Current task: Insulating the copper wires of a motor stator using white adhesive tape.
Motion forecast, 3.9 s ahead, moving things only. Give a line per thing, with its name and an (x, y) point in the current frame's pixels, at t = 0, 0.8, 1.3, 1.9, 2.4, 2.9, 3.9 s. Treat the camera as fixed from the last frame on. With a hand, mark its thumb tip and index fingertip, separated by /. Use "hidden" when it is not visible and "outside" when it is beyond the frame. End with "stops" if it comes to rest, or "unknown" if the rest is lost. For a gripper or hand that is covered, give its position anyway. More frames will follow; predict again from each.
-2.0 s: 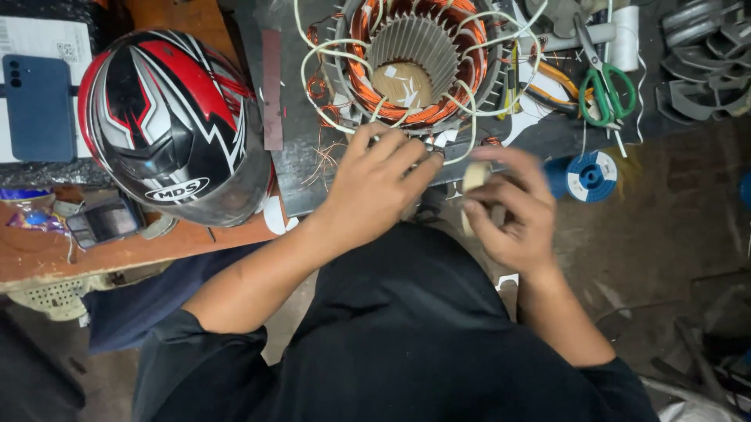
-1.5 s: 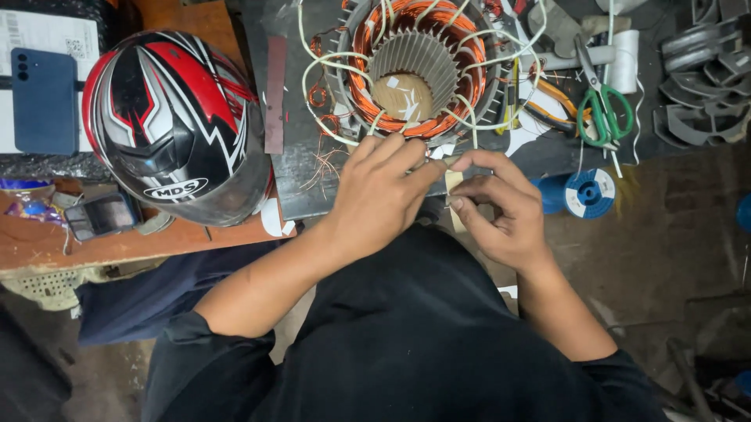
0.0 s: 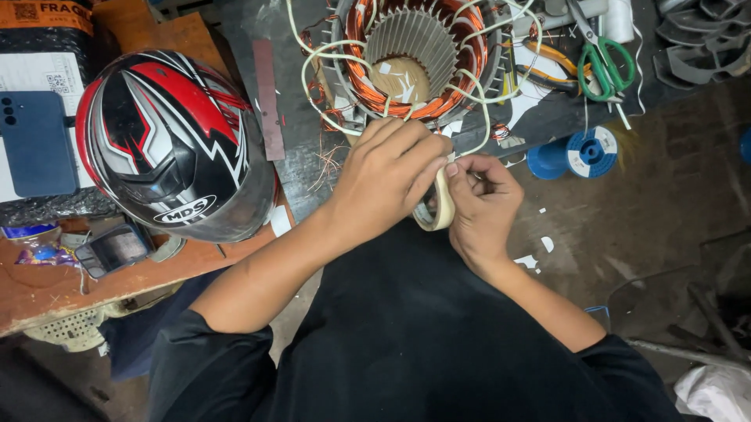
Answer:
roll of white adhesive tape: (434, 199) (428, 186) (429, 66) (430, 49) outside outside (459, 97)
left hand: (444, 158)/(443, 154) (444, 143)/(435, 135) (431, 4)/(421, 16) (405, 27)/(419, 40) (438, 63)/(416, 55) (430, 75)/(430, 77) (441, 55)/(434, 48)
right hand: (450, 161)/(451, 165) (454, 160)/(457, 147) (486, 142)/(487, 127) outside (485, 74)/outside (505, 74)/outside (442, 26)/outside

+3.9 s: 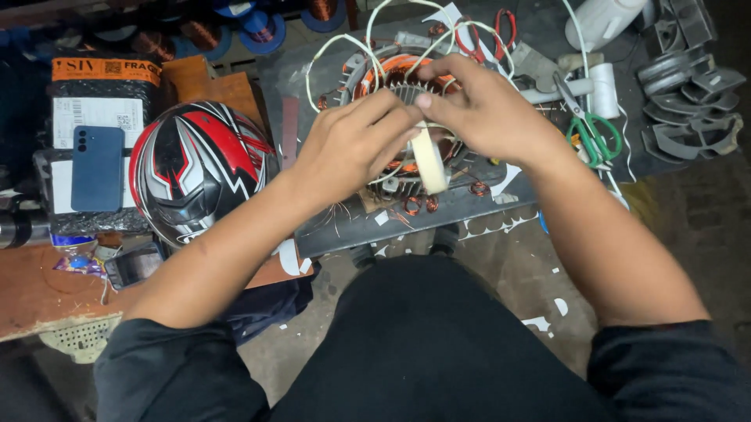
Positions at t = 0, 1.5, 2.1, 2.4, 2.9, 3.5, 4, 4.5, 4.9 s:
roll of white adhesive tape: (427, 157) (442, 157) (449, 203) (439, 203) (431, 252) (439, 238) (508, 178) (490, 185) (481, 177)
left hand: (413, 125)/(407, 120) (432, 129)/(421, 125) (424, 157)/(432, 157) (448, 162)/(429, 176) (435, 224)/(425, 222) (444, 210)/(431, 215) (449, 204)/(443, 203) (432, 206)/(417, 200) (428, 192)/(420, 200)
right hand: (421, 103)/(421, 82) (435, 97)/(425, 88) (463, 221)/(448, 191) (457, 191)/(462, 181) (438, 227)/(439, 215) (434, 249)/(438, 259) (494, 186)/(500, 190) (479, 192)/(479, 181) (448, 192)/(448, 190)

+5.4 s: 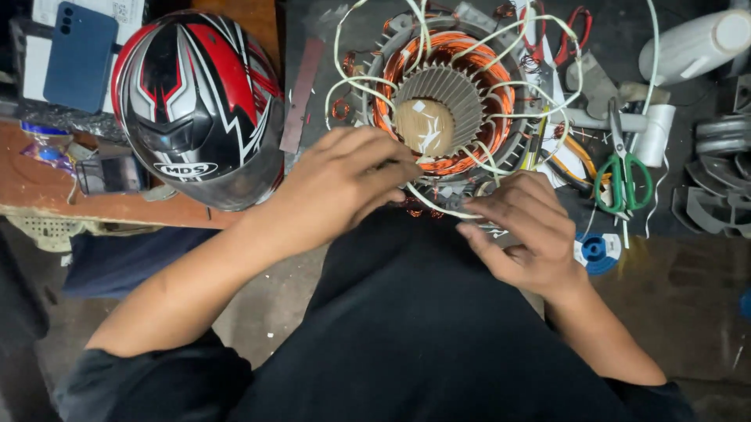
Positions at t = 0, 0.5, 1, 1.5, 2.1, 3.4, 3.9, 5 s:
left hand: (407, 197)/(415, 174) (428, 205)/(413, 199) (430, 188)/(421, 203) (439, 197)/(427, 213) (397, 187)/(395, 178) (387, 157)/(392, 165) (437, 170)/(422, 179) (401, 176)/(396, 176)
right hand: (458, 225)/(465, 206) (441, 215)/(445, 210) (445, 215)/(442, 204) (457, 207)/(459, 204) (391, 207)/(417, 195) (456, 176)/(450, 181) (449, 184)/(452, 176) (481, 201)/(460, 145)

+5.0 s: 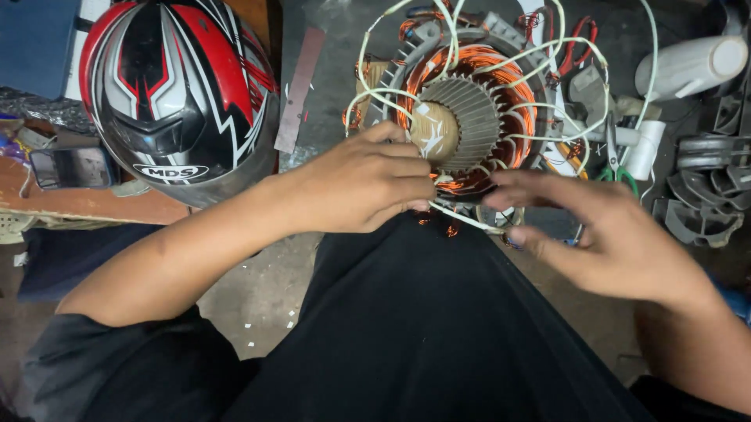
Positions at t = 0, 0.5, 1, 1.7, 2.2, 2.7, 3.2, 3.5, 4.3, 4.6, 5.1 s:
left hand: (431, 206)/(422, 202) (431, 202)/(414, 208) (436, 204)/(424, 203) (418, 205)/(408, 207) (474, 251)/(482, 209) (445, 239)/(435, 232) (366, 236)/(356, 210) (346, 232)/(340, 213) (392, 164)/(373, 123) (355, 93)/(360, 67) (508, 254)/(502, 224)
right hand: (515, 235)/(495, 175) (436, 216)/(458, 228) (433, 211)/(439, 202) (566, 214)/(560, 182) (510, 240)/(502, 221) (470, 228)/(471, 214) (608, 215)/(604, 207) (568, 222)/(569, 218) (514, 160)/(523, 128) (466, 209)/(502, 177) (500, 236)/(504, 232)

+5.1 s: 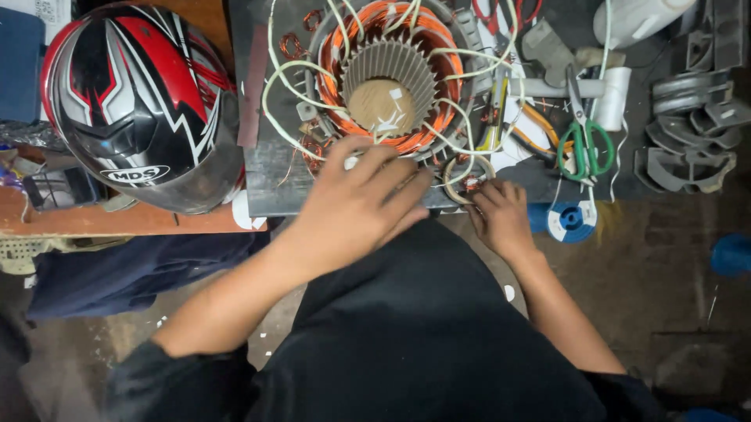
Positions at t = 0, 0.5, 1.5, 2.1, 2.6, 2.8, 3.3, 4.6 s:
roll of white adhesive tape: (468, 179) (495, 210) (439, 214) (431, 166) (431, 198) (431, 203) (421, 147) (434, 42)
left hand: (431, 206)/(425, 178) (436, 180)/(434, 168) (438, 171)/(434, 167) (430, 121)/(422, 104) (425, 157)/(428, 145) (433, 165)/(424, 158) (408, 101)/(416, 102) (395, 119)/(380, 122)
right hand: (470, 208)/(473, 203) (527, 253)/(516, 228) (443, 250)/(446, 234) (442, 203)/(440, 182) (444, 225)/(437, 214) (441, 229)/(434, 221) (439, 178)/(421, 169) (433, 124)/(446, 92)

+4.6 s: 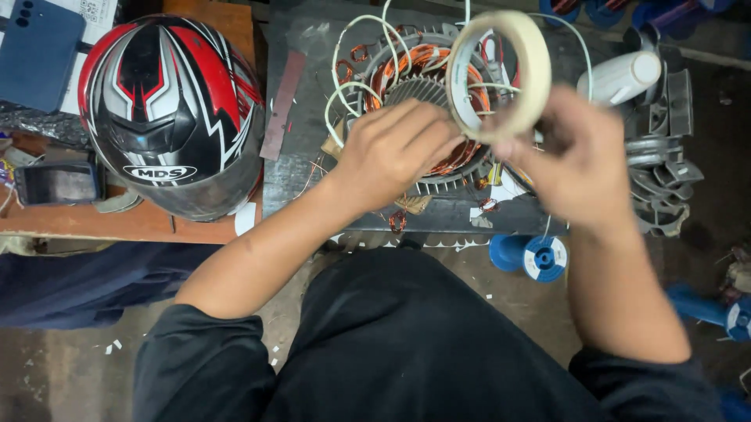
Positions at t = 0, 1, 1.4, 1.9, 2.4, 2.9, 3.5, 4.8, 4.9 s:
roll of white adhesive tape: (499, 77) (487, 168) (499, 153) (496, 158) (473, 96) (514, 76) (485, 181) (486, 171) (491, 174)
left hand: (463, 134)/(448, 136) (480, 137)/(469, 138) (488, 126)/(486, 114) (470, 122)/(482, 118) (485, 109)/(476, 115) (480, 137)/(481, 132) (475, 137)/(476, 141) (480, 135)/(478, 131) (484, 143)/(484, 137)
right hand: (491, 143)/(501, 118) (520, 119)/(534, 99) (474, 109)/(449, 107) (463, 109)/(464, 96) (475, 79)/(484, 57) (514, 107)/(553, 70) (496, 191)/(485, 171) (456, 230)/(492, 161) (510, 213)/(496, 154)

